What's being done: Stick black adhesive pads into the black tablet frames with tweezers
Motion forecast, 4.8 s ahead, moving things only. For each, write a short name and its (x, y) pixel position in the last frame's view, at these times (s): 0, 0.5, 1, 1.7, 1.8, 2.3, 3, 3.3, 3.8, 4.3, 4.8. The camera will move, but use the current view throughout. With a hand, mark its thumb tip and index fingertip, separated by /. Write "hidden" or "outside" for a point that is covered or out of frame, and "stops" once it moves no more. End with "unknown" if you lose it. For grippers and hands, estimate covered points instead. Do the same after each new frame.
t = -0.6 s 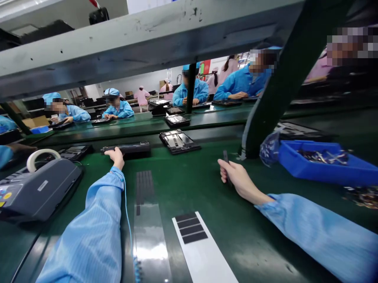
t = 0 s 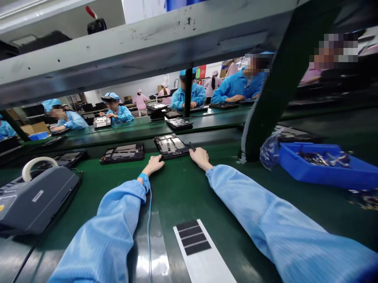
black tweezers: (191, 147) (221, 153) (224, 173) (233, 229) (236, 229) (252, 212) (252, 229) (262, 228) (252, 229) (160, 184) (153, 187)
black tablet frame: (173, 145) (190, 158) (204, 177) (256, 251) stops
left hand: (164, 155)/(163, 154) (175, 167)/(178, 165) (196, 246)/(188, 240) (203, 243)/(189, 234) (203, 244)/(190, 235) (203, 245)/(190, 235) (210, 235)/(221, 228) (209, 238)/(224, 233) (208, 235)/(221, 234) (202, 253)/(195, 222) (189, 253)/(181, 226)
right hand: (189, 150)/(191, 153) (209, 155)/(214, 159) unknown

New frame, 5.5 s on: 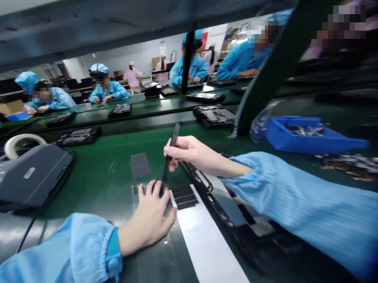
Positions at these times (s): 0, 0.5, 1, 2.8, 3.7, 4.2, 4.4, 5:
black tweezers: (171, 153) (198, 161) (197, 160) (203, 159) hidden hidden (215, 142) (204, 133)
black tablet frame: (239, 204) (239, 204) (239, 204) (239, 204) (221, 172) (181, 143) (147, 127) (128, 131)
left hand: (171, 207)/(168, 193) (195, 197)/(199, 192) (193, 199)/(200, 193) (211, 232)/(208, 203) (206, 165)/(202, 171) (154, 126)/(152, 128) (124, 120)/(124, 121) (136, 134)/(135, 135)
right hand: (161, 153)/(168, 158) (190, 166)/(196, 172) (190, 164)/(193, 170) (195, 154)/(200, 162) unknown

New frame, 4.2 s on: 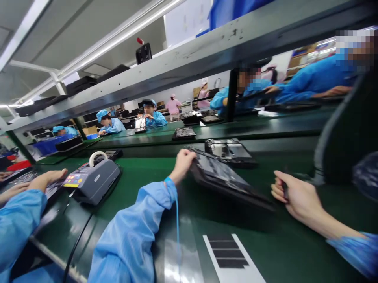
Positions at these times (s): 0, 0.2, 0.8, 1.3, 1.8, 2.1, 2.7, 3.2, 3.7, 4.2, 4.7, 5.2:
black tweezers: hidden (283, 185) (266, 170) (233, 156) (235, 151) (284, 175) hidden (280, 249) (279, 248) (290, 204) (285, 211) (282, 214)
black tablet frame: (224, 178) (188, 155) (170, 156) (161, 158) stops
black tablet frame: (229, 151) (229, 151) (229, 151) (213, 147) (211, 148) (234, 171) (302, 247) stops
left hand: (195, 154)/(193, 155) (166, 144)/(165, 145) (175, 158)/(174, 158) (203, 163)/(201, 160) (195, 156)/(193, 157) (201, 151)/(208, 150) (229, 247)/(225, 246) (236, 262)/(227, 250) (235, 262)/(230, 252) (242, 231)/(233, 229) (241, 230)/(251, 215) (241, 232)/(255, 224)

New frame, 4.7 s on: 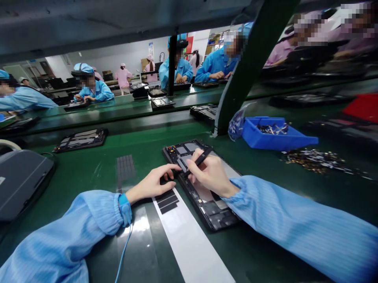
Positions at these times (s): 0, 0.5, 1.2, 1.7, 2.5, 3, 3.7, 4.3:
black tweezers: (198, 160) (197, 163) (140, 156) (141, 158) (183, 154) (178, 152) stops
left hand: (175, 183)/(181, 169) (175, 184)/(183, 175) (131, 167)/(128, 168) (134, 172)/(130, 170) (168, 172)/(171, 169) (173, 186)/(180, 176) (174, 185)/(184, 177) (172, 184)/(181, 172)
right hand: (185, 159)/(194, 169) (184, 164)/(192, 173) (131, 158)/(136, 160) (134, 160)/(138, 162) (174, 155)/(181, 160) (172, 152)/(177, 158) stops

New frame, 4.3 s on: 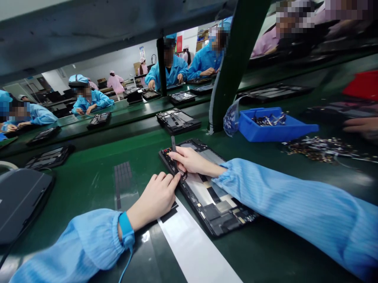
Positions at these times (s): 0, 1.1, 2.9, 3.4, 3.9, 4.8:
black tweezers: (175, 153) (213, 136) (174, 125) (240, 160) (312, 186) (209, 179)
black tablet frame: (207, 187) (214, 186) (72, 154) stops
black tablet frame: (178, 121) (178, 121) (153, 127) (191, 163) (210, 207) (210, 207)
left hand: (172, 190)/(180, 175) (180, 168)/(171, 180) (149, 142)/(148, 140) (176, 167)/(168, 176) (157, 209)/(162, 206) (175, 204)/(171, 207)
right hand: (169, 154)/(172, 159) (197, 133)/(210, 143) (169, 124)/(172, 127) (223, 157)/(228, 162) (233, 175)/(226, 188) (192, 178)/(204, 187)

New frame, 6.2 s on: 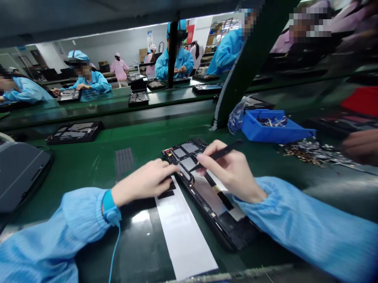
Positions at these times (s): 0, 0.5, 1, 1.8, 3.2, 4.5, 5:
black tweezers: (216, 156) (132, 150) (135, 150) (192, 159) (179, 157) (180, 154) (227, 141)
black tablet frame: (211, 191) (211, 191) (211, 191) (211, 191) (211, 191) (211, 191) (227, 189)
left hand: (169, 177)/(177, 173) (126, 167)/(123, 167) (129, 166)/(124, 165) (167, 172)/(167, 174) (179, 193)/(190, 188) (189, 211)/(192, 183) (182, 169)/(166, 179)
right hand: (196, 155)/(205, 162) (126, 152)/(130, 155) (129, 150)/(133, 153) (178, 158)/(187, 166) (171, 155)/(175, 162) (173, 150)/(172, 156) (211, 132)/(221, 144)

